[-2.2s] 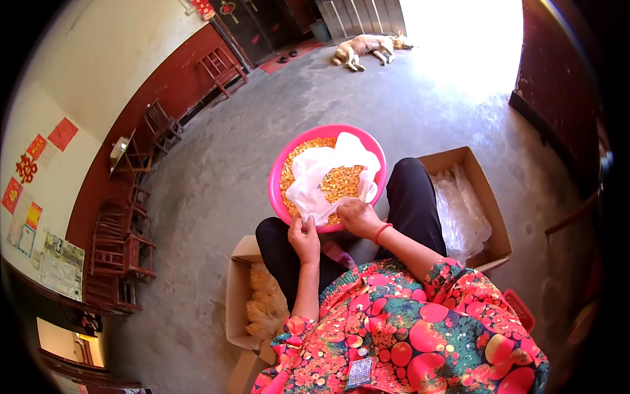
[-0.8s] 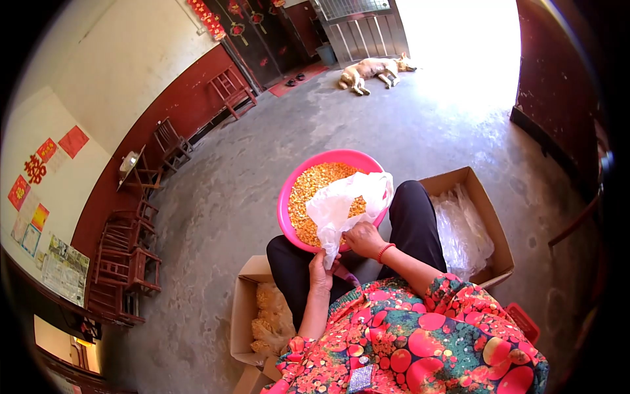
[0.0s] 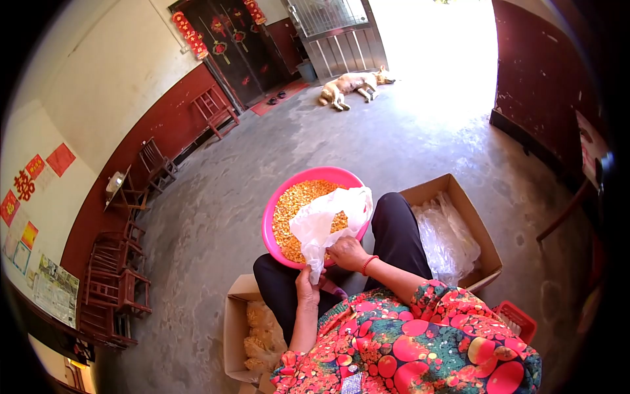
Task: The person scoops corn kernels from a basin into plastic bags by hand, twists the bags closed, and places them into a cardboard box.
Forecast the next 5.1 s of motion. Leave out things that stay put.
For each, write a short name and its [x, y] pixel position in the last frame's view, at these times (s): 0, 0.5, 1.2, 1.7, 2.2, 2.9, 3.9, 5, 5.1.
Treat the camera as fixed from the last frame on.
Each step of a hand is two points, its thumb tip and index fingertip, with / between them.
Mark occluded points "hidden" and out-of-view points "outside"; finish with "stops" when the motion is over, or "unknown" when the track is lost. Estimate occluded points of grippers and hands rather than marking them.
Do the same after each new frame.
left hand: [307, 265]/[316, 264] [309, 267]/[315, 263] [317, 277]/[311, 257] [317, 277]/[313, 258] [313, 274]/[313, 259] [303, 268]/[309, 260] [304, 271]/[302, 257] [294, 265]/[291, 255] [293, 265]/[293, 254]

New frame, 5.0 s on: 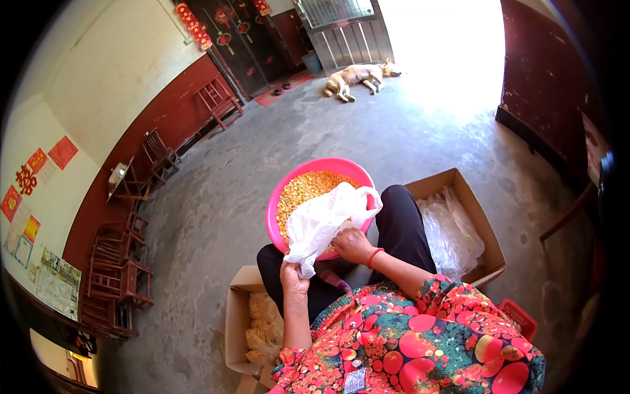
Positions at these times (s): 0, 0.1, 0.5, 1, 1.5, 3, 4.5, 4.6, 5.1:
left hand: [298, 257]/[295, 247] [297, 257]/[297, 245] [252, 291]/[299, 245] outside [331, 235]/[324, 213] [325, 258]/[314, 248] stops

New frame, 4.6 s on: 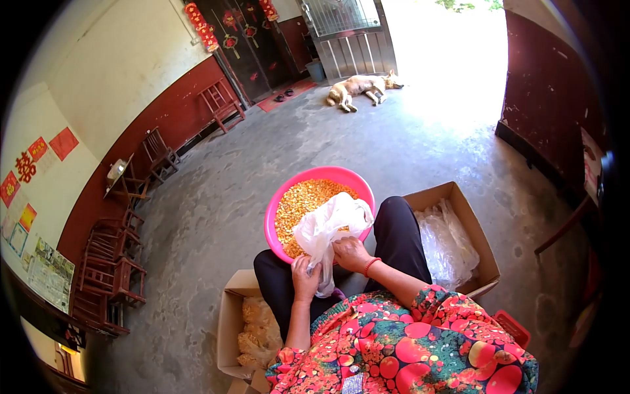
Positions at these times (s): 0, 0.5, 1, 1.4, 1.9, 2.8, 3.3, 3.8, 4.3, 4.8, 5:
left hand: [319, 265]/[313, 259] [318, 265]/[312, 257] [320, 264]/[296, 248] [308, 262]/[291, 253] [299, 262]/[294, 255] [297, 261]/[297, 258] [314, 267]/[305, 257] [309, 268]/[303, 257] [302, 268]/[299, 258] [305, 268]/[297, 262] [306, 273]/[306, 263]

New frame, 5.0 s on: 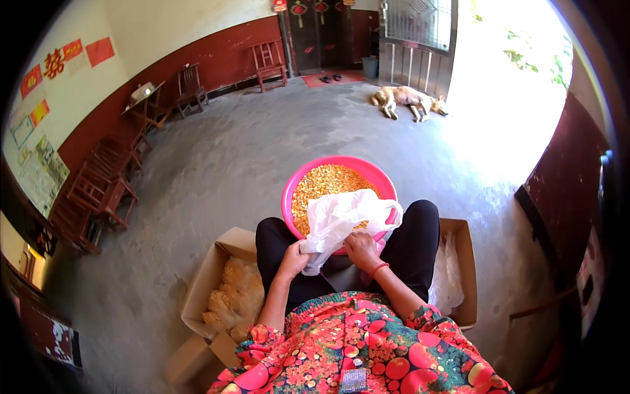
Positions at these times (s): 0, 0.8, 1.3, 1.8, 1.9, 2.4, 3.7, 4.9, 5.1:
white plastic bag: [345, 217] [338, 217] [348, 221] [348, 220] [342, 223] [342, 225] [353, 231] [347, 225] [343, 227]
left hand: [314, 253]/[316, 244] [313, 246]/[316, 237] [328, 240]/[341, 240] [317, 235]/[332, 234] [318, 236]/[334, 237] [315, 238]/[312, 233] [329, 240]/[333, 231] [330, 244]/[316, 228] [333, 243]/[318, 229]
right hand: [346, 243]/[349, 244] [350, 241]/[350, 239] [373, 230]/[373, 216] [371, 203]/[367, 195] [349, 211]/[345, 197] [350, 220]/[346, 209] [364, 211]/[363, 204] [346, 225]/[343, 217] [344, 219]/[344, 218]

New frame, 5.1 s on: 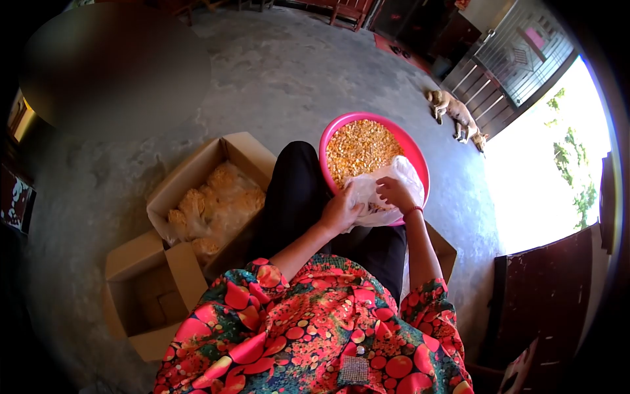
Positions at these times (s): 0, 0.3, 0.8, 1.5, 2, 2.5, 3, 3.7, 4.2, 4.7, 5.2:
handful of corn kernels: hidden hidden hidden [375, 161] [383, 199] hidden hidden hidden hidden hidden hidden
handful of corn kernels: hidden hidden hidden hidden hidden hidden hidden hidden [349, 176] [378, 173] [386, 201]
left hand: [361, 205]/[351, 182] [362, 209]/[354, 186] [360, 212]/[362, 194] [359, 212]/[361, 192] [357, 208]/[355, 184] [357, 208]/[357, 185] [358, 208]/[359, 190] [357, 210]/[360, 189] [357, 210]/[360, 192] [358, 210]/[358, 191] [356, 208]/[357, 186]
right hand: [377, 187]/[376, 184] [362, 158]/[358, 160] [330, 169]/[335, 169] [379, 152]/[374, 154] [387, 186]/[382, 187] [389, 185]/[383, 190] [386, 169]/[380, 175] [346, 170]/[348, 163] [347, 166]/[344, 169] [381, 163]/[376, 166] [395, 186]/[389, 189]

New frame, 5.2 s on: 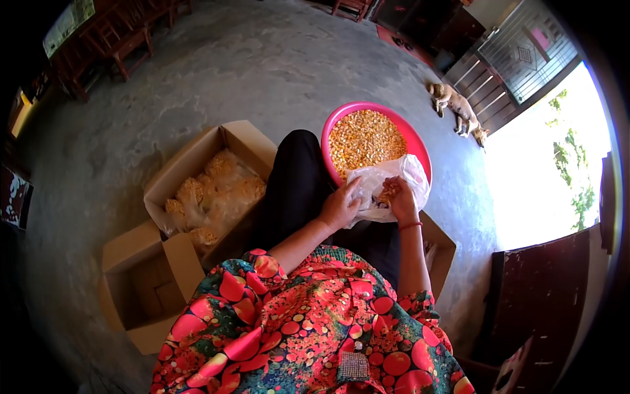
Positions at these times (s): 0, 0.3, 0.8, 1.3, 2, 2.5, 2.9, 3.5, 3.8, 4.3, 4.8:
handful of corn kernels: hidden hidden hidden hidden hidden [362, 159] [390, 175] hidden hidden hidden hidden
right hand: [398, 178]/[391, 180] [402, 178]/[396, 180] [401, 177]/[395, 180] [386, 153]/[378, 154] [336, 164]/[341, 162] [366, 148]/[360, 151] [396, 161]/[390, 165] [399, 168]/[392, 173] [372, 151]/[365, 151] [339, 167]/[344, 165] [353, 158]/[348, 160]

